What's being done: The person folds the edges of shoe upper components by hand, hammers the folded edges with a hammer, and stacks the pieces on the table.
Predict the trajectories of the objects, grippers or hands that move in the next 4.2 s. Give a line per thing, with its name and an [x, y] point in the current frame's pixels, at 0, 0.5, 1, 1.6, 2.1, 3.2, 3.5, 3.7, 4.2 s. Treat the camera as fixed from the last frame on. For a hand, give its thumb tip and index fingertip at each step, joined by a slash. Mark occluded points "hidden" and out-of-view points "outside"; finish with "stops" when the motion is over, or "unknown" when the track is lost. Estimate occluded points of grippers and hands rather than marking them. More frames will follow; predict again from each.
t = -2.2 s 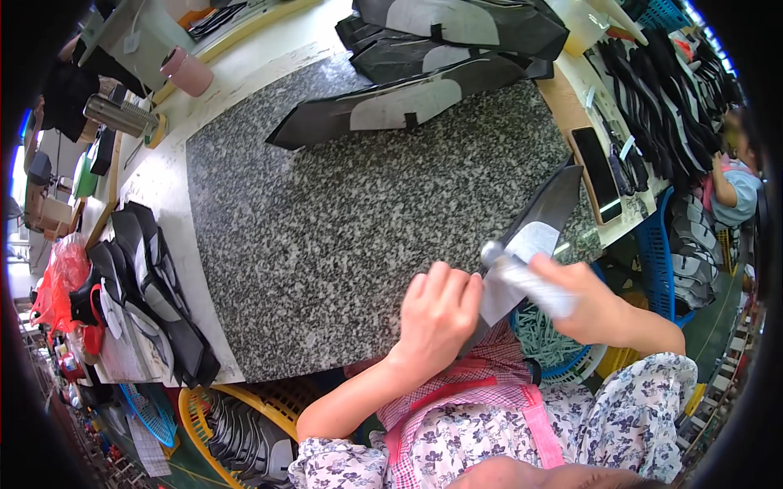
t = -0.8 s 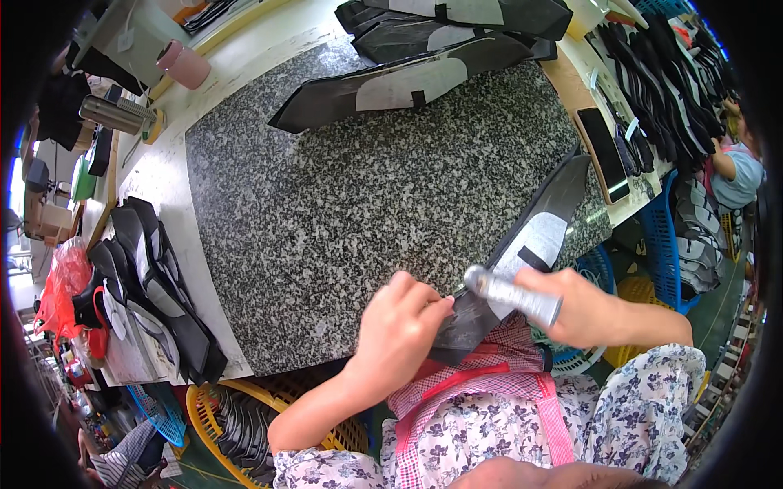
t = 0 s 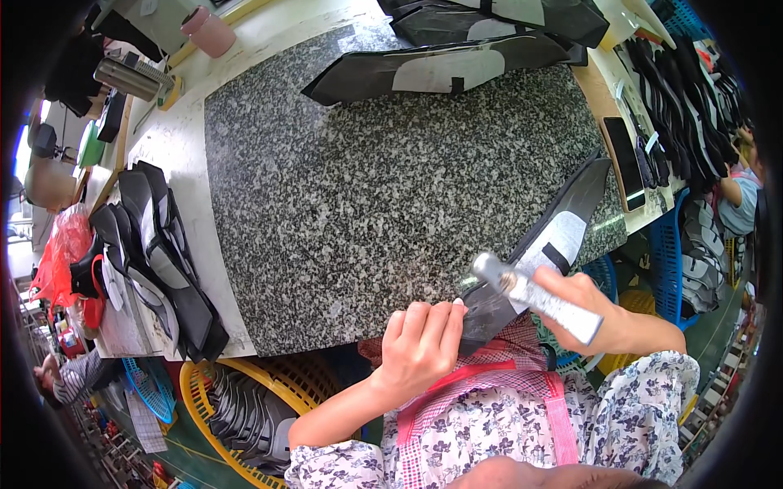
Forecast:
metal hammer with wooden handle: [533, 296] [526, 303] [507, 286] [634, 154] [625, 129] [576, 263] [569, 250] [586, 237] [567, 255]
black shoe upper with grey patch: [546, 252] [545, 254] [544, 246] [151, 250] [140, 248] stops
black shoe upper with grey patch: [448, 71] [448, 71] [448, 71] [448, 71] [459, 57] [468, 301] [471, 302] [471, 301] [481, 303]
left hand: [455, 317]/[457, 304] [457, 323]/[458, 305] [499, 325]/[506, 297] [173, 279]/[155, 268] [479, 67]/[467, 46] [512, 241]/[516, 231] [501, 254]/[520, 237] [504, 250]/[519, 235] [502, 264]/[514, 246]
right hand: [524, 322]/[529, 301] [520, 317]/[523, 297] [521, 301]/[506, 287] [648, 160]/[624, 171] [637, 125]/[607, 146] [581, 277]/[575, 276] [590, 254]/[582, 249] [589, 256]/[587, 247] [573, 266]/[572, 251]

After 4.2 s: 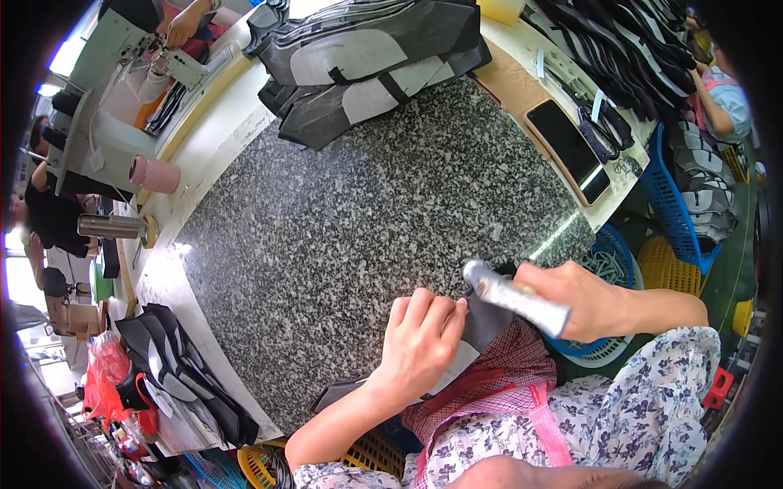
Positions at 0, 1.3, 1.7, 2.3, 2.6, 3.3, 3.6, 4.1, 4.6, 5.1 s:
metal hammer with wooden handle: [516, 297] [493, 334] [521, 278] [531, 274] [518, 294] [496, 325] [486, 349] [506, 293] [525, 285] [500, 308]
black shoe upper with grey patch: [448, 361] [446, 370] [477, 322] [487, 316] [487, 321] [469, 347] [473, 345] [475, 333] [498, 287] [499, 287]
left hand: [456, 322]/[463, 302] [435, 355]/[444, 339] [467, 294]/[465, 284] [454, 340]/[459, 308] [454, 342]/[458, 310] [436, 367]/[437, 351] [429, 377]/[430, 360] [436, 367]/[440, 345] [444, 348]/[446, 327] [440, 346]/[441, 329]
right hand: [525, 307]/[523, 290] [513, 335]/[507, 318] [536, 290]/[527, 274] [538, 294]/[532, 274] [526, 313]/[521, 293] [511, 331]/[499, 316] [501, 351]/[495, 340] [510, 320]/[499, 300] [522, 315]/[509, 299] [506, 330]/[507, 311]

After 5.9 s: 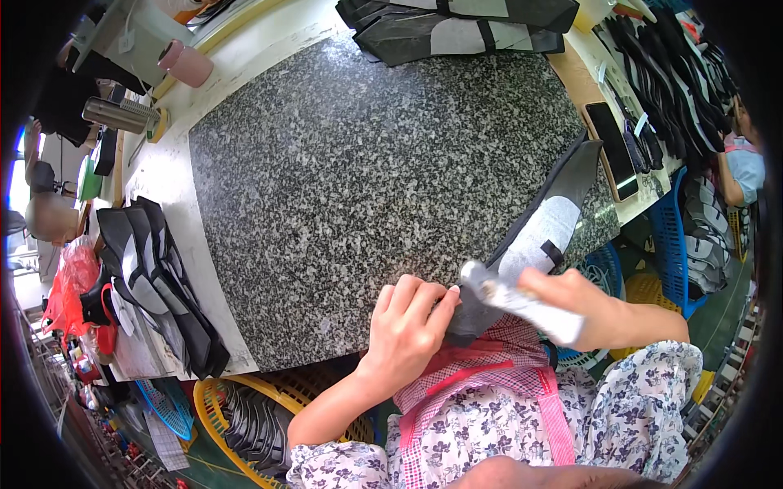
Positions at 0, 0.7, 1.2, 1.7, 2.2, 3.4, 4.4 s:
metal hammer with wooden handle: [519, 301] [498, 306] [505, 289] [646, 174] [594, 162] [597, 160] [481, 27]
black shoe upper with grey patch: [538, 241] [539, 241] [540, 230] [339, 205] [199, 263] stops
black shoe upper with grey patch: [450, 5] [450, 5] [450, 5] [450, 5] [450, 5] [398, 121] [424, 171]
stack of black shoe uppers: [458, 21] [458, 21] [458, 21] [458, 21] [458, 21] [402, 75] [412, 62]
left hand: [453, 307]/[451, 289] [450, 309]/[444, 298] [486, 332]/[494, 302] [265, 313]/[239, 278] [274, 191]/[249, 152] [314, 112]/[276, 79] [393, 149]/[382, 138]
right hand: [521, 308]/[526, 292] [509, 312]/[512, 291] [509, 307]/[505, 287] [652, 181]/[624, 191] [599, 161]/[582, 185] [608, 163]/[583, 188] [464, 56]/[483, 26]

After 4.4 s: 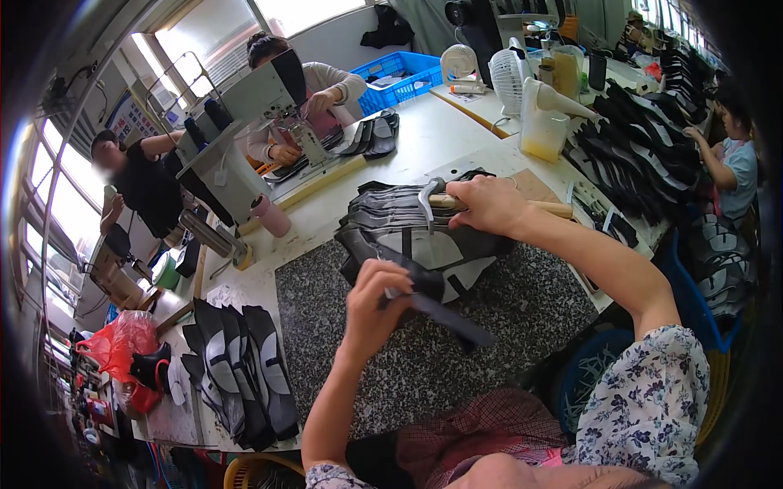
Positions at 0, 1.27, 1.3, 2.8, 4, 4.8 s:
metal hammer with wooden handle: [462, 203] [552, 360] [552, 361] [547, 344] [530, 378] [558, 326]
black shoe upper with grey patch: [422, 300] [469, 405] [470, 405] [480, 410] [480, 416] [501, 382]
left hand: [409, 291]/[403, 286] [497, 366]/[501, 345] [498, 365]/[501, 346] [491, 379]/[497, 360] [472, 405]/[484, 386] [484, 382]/[493, 356]
right hand: [454, 226]/[464, 201] [554, 374]/[551, 364] [554, 376]/[551, 365] [546, 362]/[539, 347] [531, 383]/[530, 368] [558, 348]/[551, 332]

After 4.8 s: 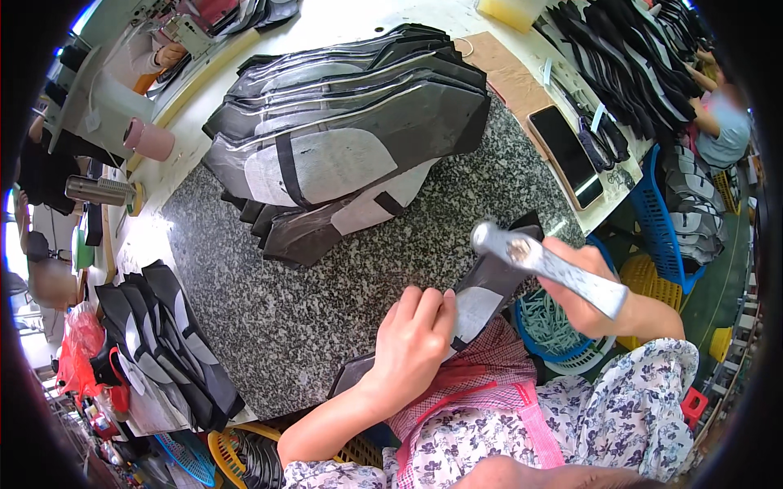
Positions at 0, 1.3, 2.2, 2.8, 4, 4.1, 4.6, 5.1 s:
metal hammer with wooden handle: [544, 265] [499, 301] [446, 359] [511, 293] [471, 313] [476, 328] [455, 354] [450, 359]
black shoe upper with grey patch: [462, 320] [443, 344] [429, 355] [472, 306] stops
left hand: [441, 326]/[452, 293] [412, 353]/[420, 336] [390, 368]/[385, 355] [435, 330]/[430, 326] [409, 354]/[404, 340] [410, 357]/[405, 340] [410, 355]/[402, 350] [411, 371]/[409, 353]
right hand: [541, 294]/[535, 273] [497, 327]/[493, 309] [457, 361]/[461, 345] [511, 317]/[491, 291] [485, 339]/[473, 325] [477, 352]/[473, 335] [469, 356]/[469, 339] [462, 359]/[464, 344]

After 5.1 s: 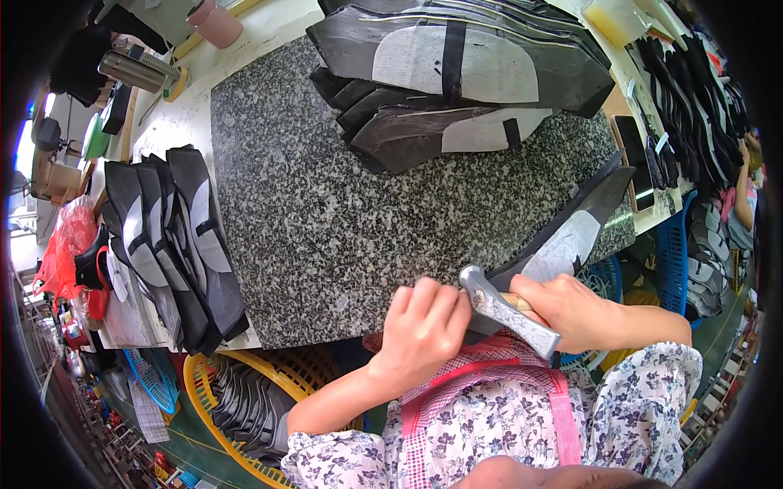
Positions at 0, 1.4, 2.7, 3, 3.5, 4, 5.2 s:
metal hammer with wooden handle: [508, 312] [657, 183] [618, 129] [586, 274] [611, 242] [586, 251] [568, 287]
black shoe upper with grey patch: [558, 252] [142, 234] [140, 221] stops
black shoe upper with striped grey patch: [456, 62] [456, 62] [468, 307] [474, 306] [478, 308] [477, 308] [487, 317]
left hand: [459, 320]/[463, 299] [178, 267]/[161, 245] [504, 276]/[502, 263] [512, 265]/[529, 238] [518, 261]/[529, 243] [520, 261]/[521, 247] [504, 284]/[512, 273]
right hand: [520, 314]/[526, 298] [665, 187]/[641, 198] [597, 161]/[594, 145] [591, 288]/[588, 281] [606, 265]/[602, 256] [592, 269]/[588, 261] [572, 288]/[581, 280]

